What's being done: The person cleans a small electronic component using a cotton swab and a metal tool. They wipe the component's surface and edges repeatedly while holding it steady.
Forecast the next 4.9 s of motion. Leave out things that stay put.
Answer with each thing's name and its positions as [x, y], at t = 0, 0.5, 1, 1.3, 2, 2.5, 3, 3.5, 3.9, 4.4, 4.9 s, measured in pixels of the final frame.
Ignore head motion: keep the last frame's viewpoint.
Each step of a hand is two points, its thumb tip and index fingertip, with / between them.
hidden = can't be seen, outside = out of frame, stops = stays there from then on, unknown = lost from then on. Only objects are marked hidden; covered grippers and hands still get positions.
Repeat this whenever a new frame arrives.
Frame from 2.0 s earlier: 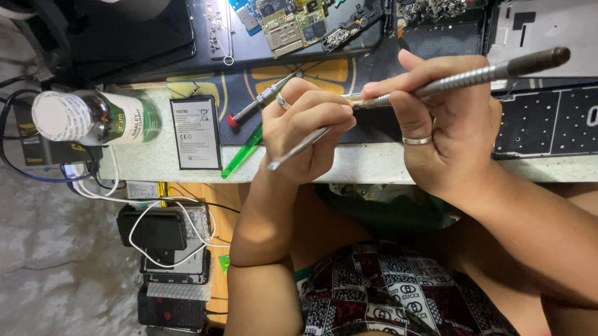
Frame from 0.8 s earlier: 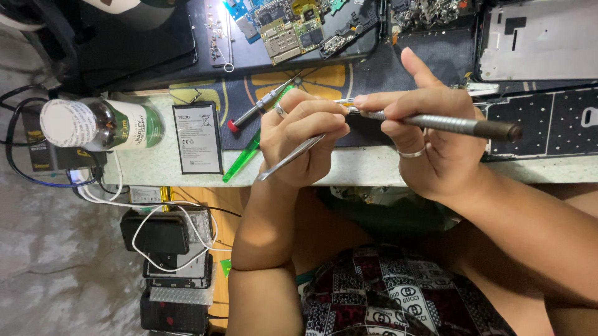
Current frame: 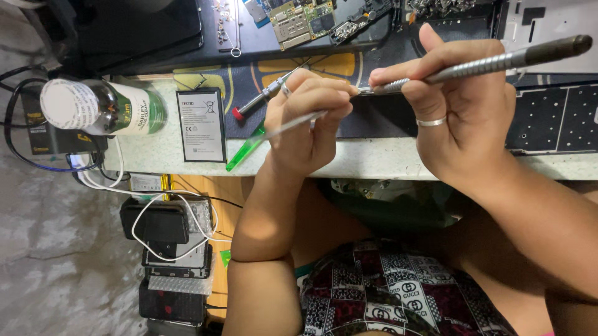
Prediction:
silver ribbed craft knife with dark end: [477, 67] [461, 84] [461, 82] [467, 70] [436, 115] [443, 88] [445, 86] [442, 95] [448, 95] [458, 104] [467, 101]
thin flat-tipped metal spudger: [299, 121] [299, 116] [312, 151] [290, 159] [303, 167] [304, 171] [339, 181] [374, 160] [366, 107] [346, 157] [428, 139]
flat black and silver phone component: [364, 90] [359, 91] [358, 92] [351, 93] [349, 98] [347, 98] [349, 97] [356, 94] stops
left hand: [349, 98]/[338, 95] [349, 98]/[337, 92] [354, 114]/[348, 110] [337, 118]/[330, 118] [347, 132]/[328, 125] [348, 134]/[332, 130] [361, 131]/[347, 134] [366, 127]/[364, 123] [366, 102]/[368, 100] [359, 119]/[365, 113] [384, 126]/[396, 116]
right hand: [412, 89]/[431, 67] [398, 99]/[417, 78] [398, 89]/[417, 74] [401, 87]/[417, 68] [390, 120]/[408, 92] [392, 96]/[407, 75] [395, 95]/[409, 74] [399, 102]/[409, 86] [401, 102]/[409, 86] [410, 112]/[428, 87] [412, 105]/[427, 86]

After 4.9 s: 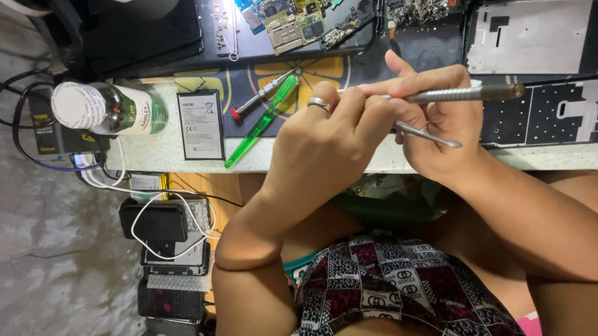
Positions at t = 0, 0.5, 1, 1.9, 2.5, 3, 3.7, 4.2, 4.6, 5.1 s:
silver ribbed craft knife with dark end: [444, 95] [441, 90] [448, 87] [475, 56] [446, 55] [448, 64] [432, 62] [415, 65] [422, 57] [424, 58]
thin flat-tipped metal spudger: [411, 131] [388, 134] [341, 120] [325, 111] [319, 107] [318, 108] [313, 108] [311, 113] [300, 127] [292, 156]
flat black and silver phone component: [344, 91] [346, 91] [355, 92] [356, 93] [357, 92] [355, 92] [353, 92] [353, 91] [346, 93] [341, 95]
left hand: [372, 120]/[382, 110] [363, 121]/[364, 113] [329, 113]/[345, 104] [350, 101]/[341, 98] [344, 99]/[336, 95] [346, 96]/[337, 93] [344, 97]/[336, 92] [344, 99]/[333, 94] [334, 105]/[321, 101] [331, 123]/[318, 120]
right hand: [396, 100]/[409, 82] [403, 94]/[410, 79] [403, 95]/[419, 75] [426, 70]/[437, 59] [406, 72]/[437, 53] [386, 80]/[428, 64] [379, 85]/[378, 79] [368, 84]/[373, 79] [373, 78]/[377, 78] [373, 78]/[379, 76]

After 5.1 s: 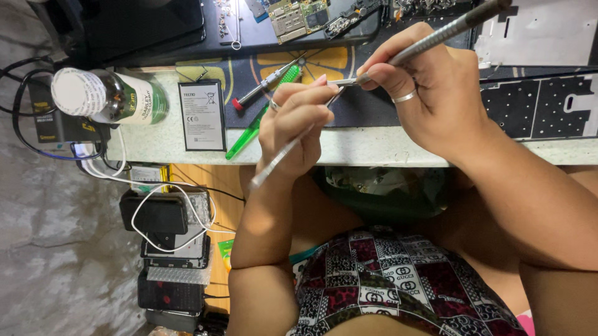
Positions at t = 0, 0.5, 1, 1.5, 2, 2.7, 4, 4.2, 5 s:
thin flat-tipped metal spudger: [292, 143] [313, 157] [319, 160] [321, 162] [300, 157] [327, 156] [325, 156] [325, 156] [321, 162]
left hand: [332, 110]/[319, 106] [340, 105]/[334, 112] [339, 108]/[338, 112] [341, 109]/[334, 113] [325, 106]/[322, 110] [350, 112]/[334, 123] [350, 114]/[332, 124] [350, 113]/[332, 123] [340, 110]/[329, 125]

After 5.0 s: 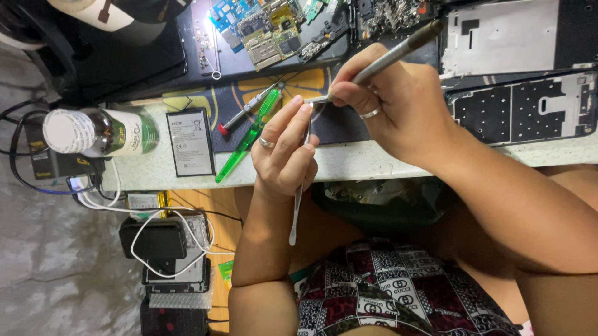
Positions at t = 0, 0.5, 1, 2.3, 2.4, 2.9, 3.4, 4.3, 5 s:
silver ribbed craft knife with dark end: [381, 63] [383, 59] [382, 61] [376, 62] [376, 62] [385, 62] [392, 74] [388, 70] [381, 68]
thin flat-tipped metal spudger: [301, 179] [285, 174] [291, 173] [279, 155] [291, 186] [303, 140] [294, 117] [263, 171] [308, 190]
left hand: [314, 129]/[306, 143] [307, 132]/[294, 148] [315, 133]/[302, 144] [309, 121]/[303, 122] [313, 128]/[312, 131] [311, 120]/[315, 117] [320, 112]/[310, 112] [293, 130]/[284, 135] [321, 132]/[307, 144]
right hand: [333, 87]/[348, 81] [341, 83]/[348, 81] [336, 86]/[350, 82] [341, 81]/[351, 80] [339, 82]/[351, 81] [340, 86]/[351, 83] [344, 92]/[350, 90] [337, 89]/[346, 89] [335, 87]/[344, 88]

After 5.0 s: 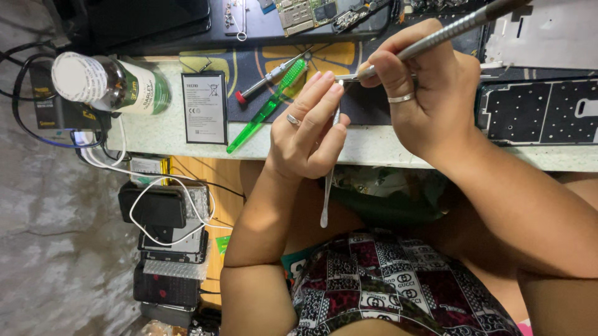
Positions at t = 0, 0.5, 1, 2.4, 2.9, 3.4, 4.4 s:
silver ribbed craft knife with dark end: [437, 38] [435, 35] [432, 36] [432, 79] [435, 70] [430, 76] [447, 64]
thin flat-tipped metal spudger: [331, 168] [292, 163] [326, 169] [300, 143] [302, 150] [340, 169] [308, 81]
flat black and silver phone component: [348, 77] [347, 77] [348, 79] [346, 75] [346, 76] [347, 74] [361, 73]
left hand: [352, 108]/[338, 118] [323, 118]/[304, 121] [348, 114]/[332, 122] [333, 99]/[317, 104] [338, 108]/[322, 113] [353, 101]/[344, 117] [348, 71]/[335, 69]
right hand: [382, 56]/[388, 59] [382, 56]/[388, 58] [383, 54]/[390, 59] [373, 84]/[379, 72] [374, 81]/[379, 72] [370, 84]/[379, 75] [383, 76]/[387, 65]

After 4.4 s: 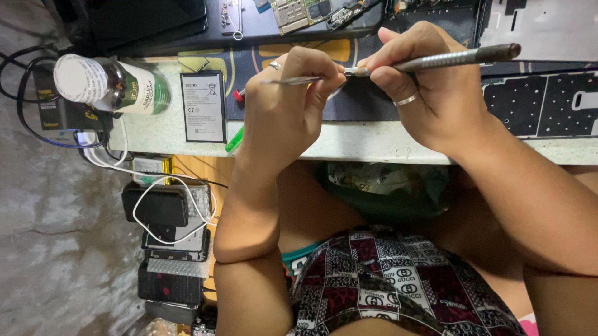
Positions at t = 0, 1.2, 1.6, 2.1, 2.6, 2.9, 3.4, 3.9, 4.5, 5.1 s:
silver ribbed craft knife with dark end: [435, 61] [427, 49] [425, 58] [428, 61] [425, 63] [423, 60] [392, 78] [396, 73] [394, 41] [381, 39]
thin flat-tipped metal spudger: [301, 80] [309, 155] [331, 166] [295, 114] [294, 80] [297, 140] [292, 111] [291, 113] [270, 77] [280, 77]
flat black and silver phone component: [352, 71] [340, 73] [341, 74] [346, 74] [343, 72] [337, 71] [335, 84] [344, 94] stops
left hand: [339, 69]/[326, 67] [331, 102]/[323, 106] [341, 108]/[333, 117] [332, 88]/[321, 89] [327, 73]/[314, 68] [324, 95]/[318, 94] [328, 90]/[316, 88] [334, 91]/[320, 84] [316, 79]/[301, 74] [317, 80]/[305, 73]
right hand: [373, 74]/[377, 63] [365, 65]/[370, 63] [366, 68]/[367, 71] [364, 67]/[369, 69] [365, 68]/[371, 72] [362, 67]/[368, 71] [342, 81]/[356, 76] [346, 82]/[355, 77] [347, 54]/[360, 52] [349, 55]/[362, 53]

